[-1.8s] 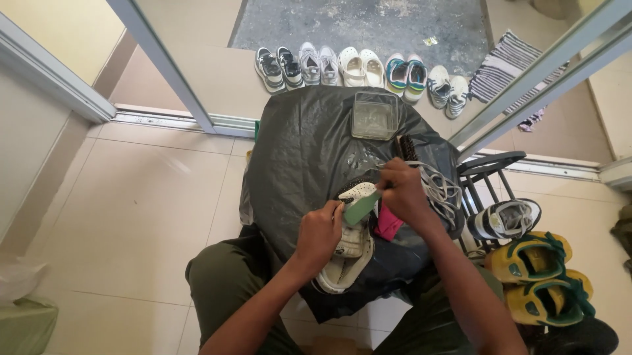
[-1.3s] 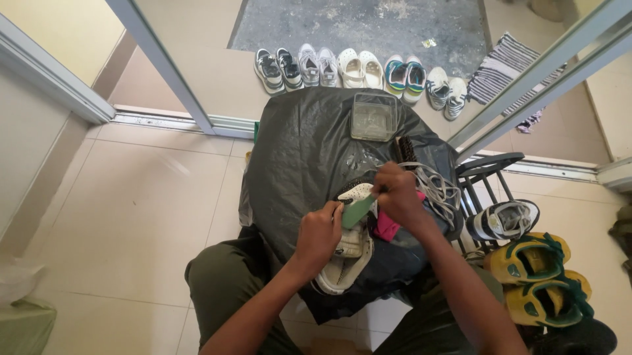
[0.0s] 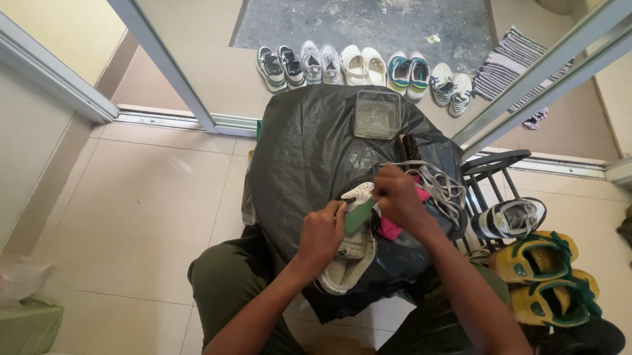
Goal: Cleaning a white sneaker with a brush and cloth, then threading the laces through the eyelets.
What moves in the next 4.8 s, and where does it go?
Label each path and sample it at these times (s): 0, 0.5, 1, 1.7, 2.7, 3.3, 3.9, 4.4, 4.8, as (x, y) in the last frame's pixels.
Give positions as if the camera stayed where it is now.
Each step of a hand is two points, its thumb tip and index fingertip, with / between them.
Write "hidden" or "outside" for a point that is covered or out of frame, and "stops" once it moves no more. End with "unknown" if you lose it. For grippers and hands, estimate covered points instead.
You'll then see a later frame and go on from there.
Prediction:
green scrub brush: (360, 213) (365, 205) (365, 207) (352, 239) (356, 235) (367, 214) (357, 235) (351, 245) (358, 229)
right hand: (378, 195)/(383, 199) (383, 186)/(388, 192) (380, 188)/(388, 193) (363, 221)/(362, 224) (369, 213)/(373, 215) (382, 192)/(387, 202) (367, 213)/(373, 217) (363, 222)/(365, 226) (378, 211)/(379, 214)

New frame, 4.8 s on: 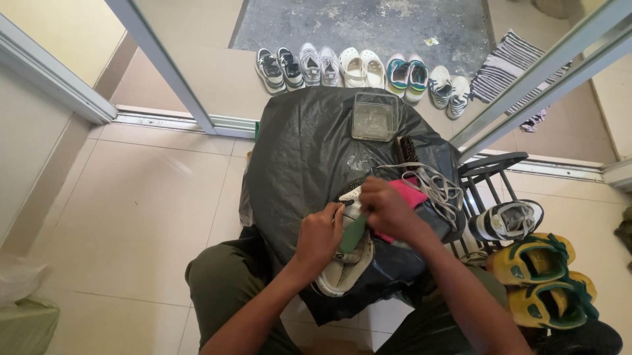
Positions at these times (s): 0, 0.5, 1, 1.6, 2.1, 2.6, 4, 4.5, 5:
green scrub brush: (354, 231) (348, 239) (344, 242) (348, 232) (352, 227) (354, 219) (361, 207) (369, 199) (365, 204)
right hand: (374, 213)/(375, 215) (364, 223)/(363, 222) (356, 220)/(357, 225) (365, 213)/(366, 216) (367, 210)/(370, 213) (370, 204)/(374, 208) (377, 187)/(380, 192) (380, 182)/(387, 185) (378, 188)/(385, 190)

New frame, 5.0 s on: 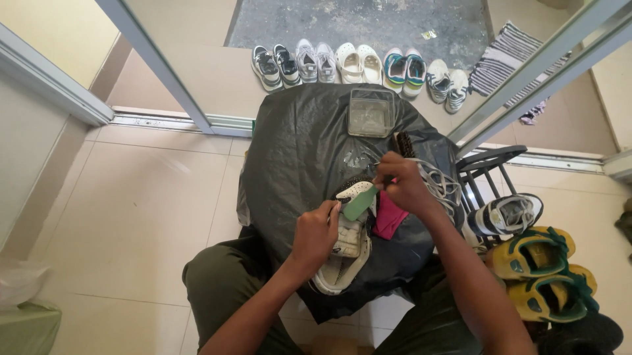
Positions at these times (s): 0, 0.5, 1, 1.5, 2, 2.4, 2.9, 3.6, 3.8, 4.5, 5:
green scrub brush: (361, 201) (357, 208) (354, 223) (351, 234) (349, 234) (354, 220) (356, 189) (370, 173) (352, 189) (369, 178) (378, 176)
white unlaced sneaker with black trim: (349, 241) (349, 242) (350, 243) (349, 243) (349, 243) (347, 242) (340, 213) stops
left hand: (337, 207)/(338, 207) (338, 208)/(340, 207) (337, 206)/(340, 206) (338, 207)/(340, 206) (338, 206)/(341, 207) (340, 213)/(340, 205) (338, 179)/(341, 177) stops
right hand: (374, 185)/(381, 186) (370, 190)/(376, 194) (364, 203)/(370, 206) (358, 212)/(365, 215) (359, 213)/(361, 216) (367, 202)/(369, 206) (370, 172)/(378, 176) (384, 160)/(389, 162) (363, 174)/(372, 174) (378, 165)/(387, 164) (391, 163)/(398, 166)

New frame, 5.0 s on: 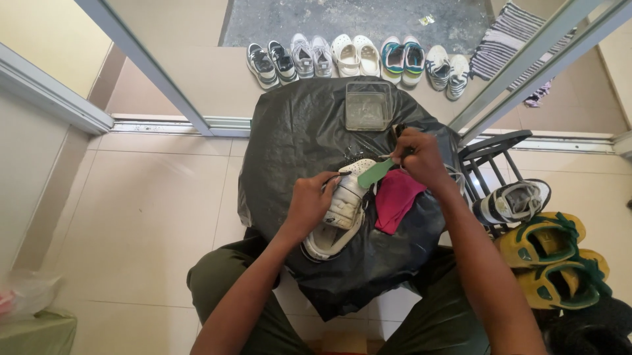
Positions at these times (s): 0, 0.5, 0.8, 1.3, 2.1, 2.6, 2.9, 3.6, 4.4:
green scrub brush: (377, 172) (373, 173) (368, 177) (376, 172) (359, 192) (360, 192) (363, 185) (373, 171) (361, 180)
right hand: (390, 158)/(397, 161) (390, 160)/(393, 162) (384, 162)/(389, 163) (390, 155)/(395, 160) (370, 178)/(369, 175) (379, 177)/(380, 177) (380, 170)/(383, 171) (397, 158)/(395, 160) (382, 169)/(380, 167)

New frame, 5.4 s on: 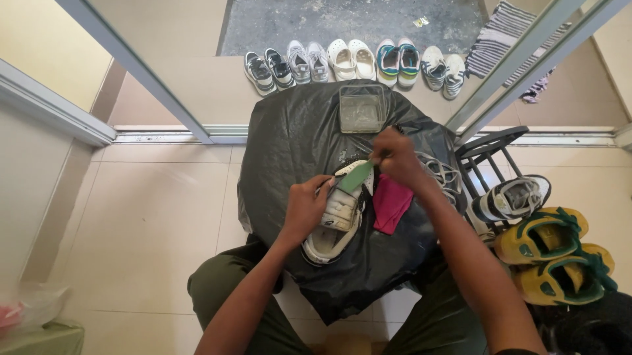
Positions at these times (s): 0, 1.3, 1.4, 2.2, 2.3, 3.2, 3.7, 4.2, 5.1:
green scrub brush: (357, 176) (340, 207) (342, 207) (341, 211) (349, 195) (369, 172) (367, 174) (375, 165) (356, 179)
right hand: (375, 158)/(379, 161) (358, 187)/(355, 192) (358, 187)/(358, 191) (359, 189)/(359, 192) (370, 174)/(368, 178) (384, 159)/(389, 160) (382, 160)/(389, 162) (395, 152)/(398, 154) (371, 171)/(377, 166)

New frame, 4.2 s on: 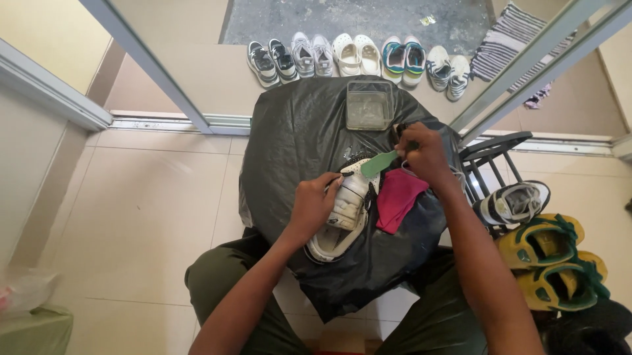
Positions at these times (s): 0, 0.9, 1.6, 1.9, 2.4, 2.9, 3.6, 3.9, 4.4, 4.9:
green scrub brush: (380, 163) (362, 177) (367, 177) (379, 153) (379, 163) (365, 174) (351, 194) (349, 196) (345, 205) (341, 215)
right hand: (401, 151)/(404, 153) (377, 169)/(383, 164) (382, 173)/(381, 174) (398, 154)/(394, 157) (393, 157)/(394, 159) (375, 168)/(383, 163) (360, 177)/(371, 179) (357, 182)/(370, 181) (350, 191)/(364, 189) (343, 203)/(358, 197)

